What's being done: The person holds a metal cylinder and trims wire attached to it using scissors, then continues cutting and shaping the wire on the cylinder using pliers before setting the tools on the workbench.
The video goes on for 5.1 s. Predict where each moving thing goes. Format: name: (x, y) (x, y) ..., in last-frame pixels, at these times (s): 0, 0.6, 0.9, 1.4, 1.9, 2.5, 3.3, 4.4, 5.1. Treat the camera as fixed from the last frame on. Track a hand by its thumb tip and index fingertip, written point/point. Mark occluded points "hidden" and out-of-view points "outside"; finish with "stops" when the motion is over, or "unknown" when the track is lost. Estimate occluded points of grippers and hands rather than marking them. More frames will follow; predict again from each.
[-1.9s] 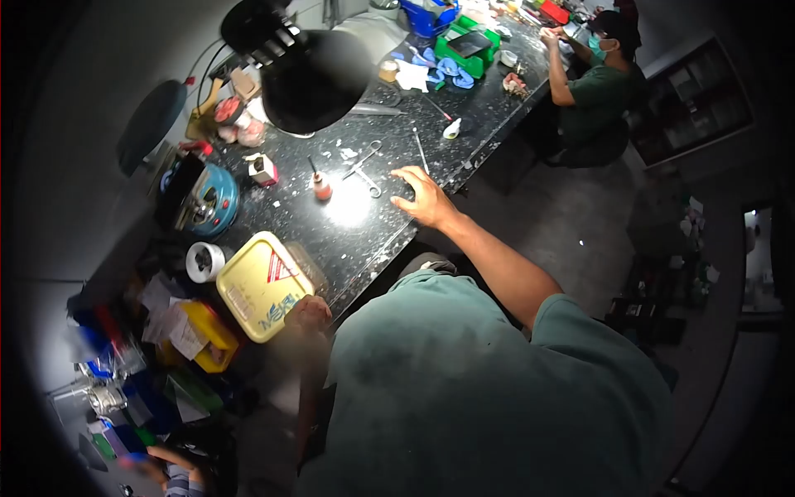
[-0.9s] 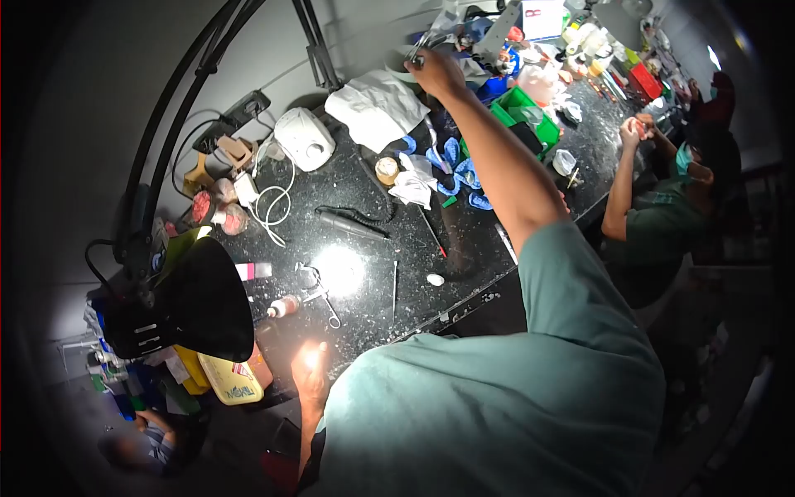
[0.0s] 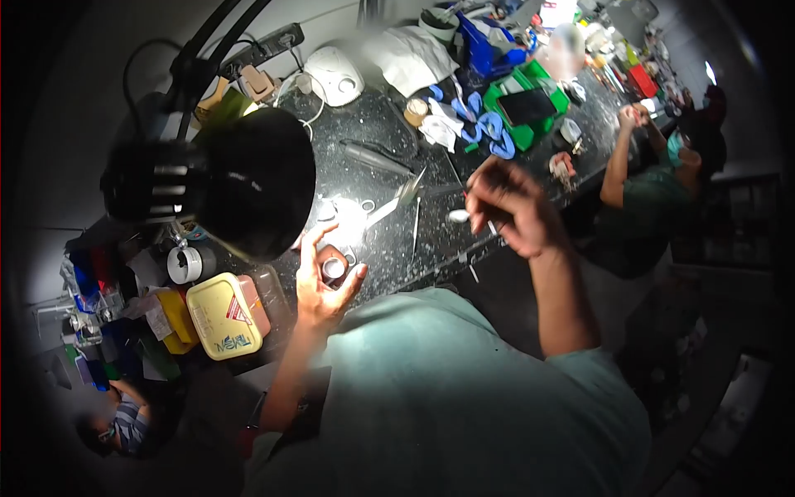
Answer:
small metal cylinder with wire: (333, 267) (310, 326) (307, 325) (302, 322) (298, 319) (290, 304) (290, 306) (293, 316) (262, 311)
metal pliers: (437, 191) (334, 334) (331, 300) (325, 305) (329, 305) (316, 321) (322, 320) (320, 320) (324, 311)
left hand: (363, 267)/(336, 226) (337, 328)/(336, 309) (282, 320)/(289, 319) (276, 305)/(293, 307) (291, 314)/(299, 309) (298, 312)/(287, 295) (300, 312)/(286, 294) (296, 319)/(292, 306) (271, 314)/(282, 307)
right hand: (483, 179)/(477, 183) (344, 352)/(350, 332) (361, 307)/(345, 311) (344, 306)/(328, 301) (342, 306)/(332, 307) (320, 310)/(338, 327) (326, 311)/(333, 327) (323, 314)/(339, 325) (343, 299)/(326, 318)

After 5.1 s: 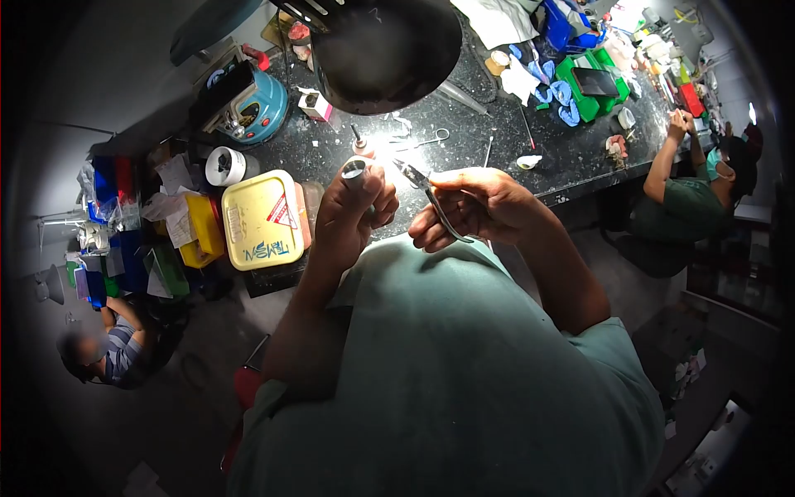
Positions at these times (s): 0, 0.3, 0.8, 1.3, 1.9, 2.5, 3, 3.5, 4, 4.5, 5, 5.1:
small metal cylinder with wire: (354, 173) (354, 176) (367, 183) (348, 186) (352, 183) (355, 184) (357, 188) (359, 193) stops
metal pliers: (425, 188) (423, 191) (409, 195) (407, 185) (391, 197) (399, 194) (401, 196) (401, 198) (401, 201) (400, 201) stops
left hand: (368, 174)/(378, 174) (373, 185)/(372, 182) (377, 186)/(370, 170) (347, 186)/(361, 186) (355, 190)/(362, 175) (358, 200)/(360, 172) (360, 201)/(363, 181) (348, 191)/(364, 185) (333, 180)/(366, 191) (325, 175)/(362, 190) (324, 172)/(357, 195) (323, 170)/(355, 197)
right hand: (453, 174)/(421, 200) (447, 174)/(423, 200) (425, 184)/(415, 208) (419, 188)/(410, 198) (409, 187)/(406, 212) (405, 185)/(421, 211) (405, 184)/(411, 209) (403, 188)/(421, 211) (405, 189)/(423, 215) (403, 189)/(413, 214) (395, 195)/(411, 216) (394, 191)/(410, 213)

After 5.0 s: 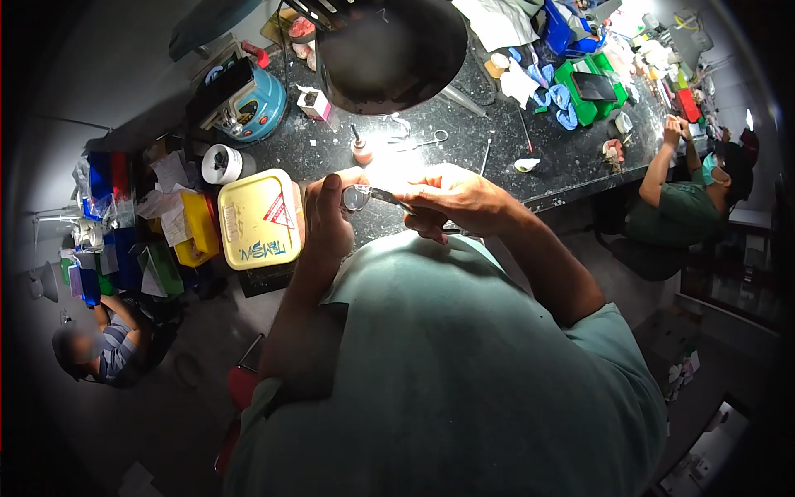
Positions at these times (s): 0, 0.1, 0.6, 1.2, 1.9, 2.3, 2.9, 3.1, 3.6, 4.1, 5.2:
left hand: (325, 172)/(357, 196) (324, 170)/(355, 197) (329, 171)/(348, 207) (330, 175)/(350, 182) (333, 170)/(352, 188) (353, 178)/(353, 164) (342, 174)/(340, 164) (339, 176)/(340, 171) (342, 179)/(333, 155) (336, 171)/(348, 179) (352, 179)/(349, 173)
right hand: (397, 197)/(412, 218) (396, 193)/(411, 215) (400, 194)/(416, 219) (398, 190)/(407, 221) (399, 190)/(415, 214) (400, 193)/(417, 213) (397, 187)/(401, 211) (397, 187)/(398, 215) (396, 189)/(395, 214) (395, 187)/(408, 213) (393, 188)/(409, 213)

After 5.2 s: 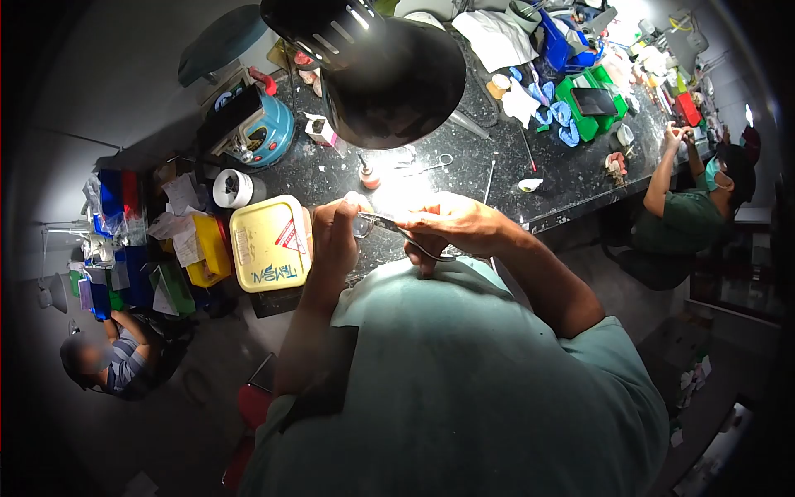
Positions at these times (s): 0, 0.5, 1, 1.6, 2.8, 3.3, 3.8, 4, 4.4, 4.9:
small metal cylinder with wire: (361, 226) (356, 216) (355, 219) (359, 225) (350, 215) (351, 218) (354, 221) (352, 220) (351, 220) (359, 221)
left hand: (360, 208)/(357, 202) (351, 206)/(329, 186) (338, 198)/(351, 202) (350, 205)/(350, 202) (345, 209)/(336, 194) (341, 208)/(343, 199) (335, 205)/(348, 210) (334, 203)/(348, 206) (345, 206)/(346, 199) (353, 205)/(347, 201)
right hand: (398, 219)/(415, 241) (399, 216)/(394, 236) (396, 217)/(406, 242) (395, 225)/(415, 243) (400, 214)/(404, 245) (399, 216)/(409, 247) (397, 221)/(412, 244) (400, 218)/(410, 246) (396, 216)/(414, 240) (397, 218)/(414, 238)

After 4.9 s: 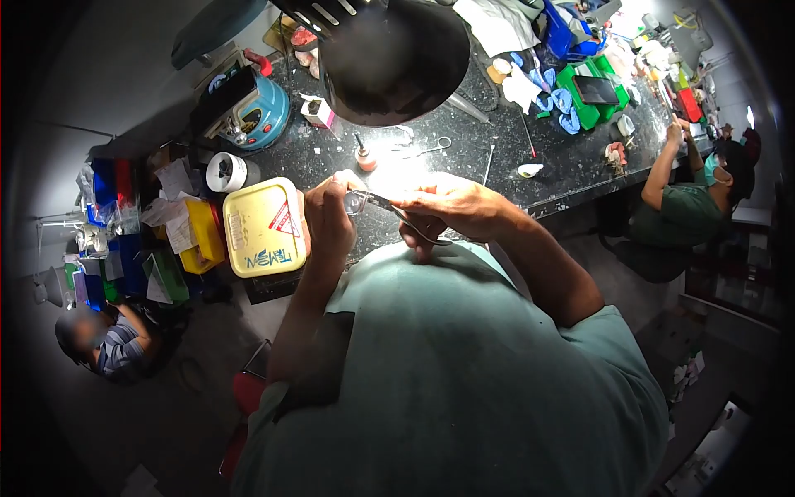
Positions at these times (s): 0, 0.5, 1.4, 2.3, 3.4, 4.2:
small metal cylinder with wire: (355, 203) (357, 204) (344, 197) (346, 200) (343, 190) (343, 192)
left hand: (350, 186)/(343, 182) (354, 187)/(350, 187) (342, 183)/(329, 164) (343, 185)/(333, 165) (318, 178)/(344, 176) (321, 176)/(341, 185)
right hand: (396, 198)/(413, 220) (398, 191)/(414, 220) (392, 196)/(393, 231) (391, 194)/(396, 225) (389, 194)/(391, 225) (390, 185)/(402, 220)

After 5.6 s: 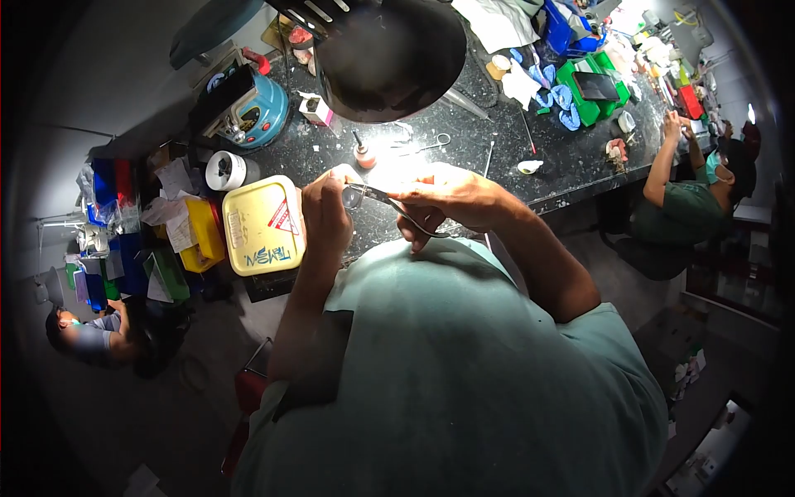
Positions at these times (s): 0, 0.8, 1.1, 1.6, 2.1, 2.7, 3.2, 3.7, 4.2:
left hand: (345, 182)/(340, 170) (320, 171)/(337, 184) (324, 173)/(341, 183) (330, 172)/(349, 184) (328, 177)/(334, 171) (330, 181)/(323, 163) (338, 186)/(322, 161) (344, 184)/(337, 167) (339, 184)/(326, 163)

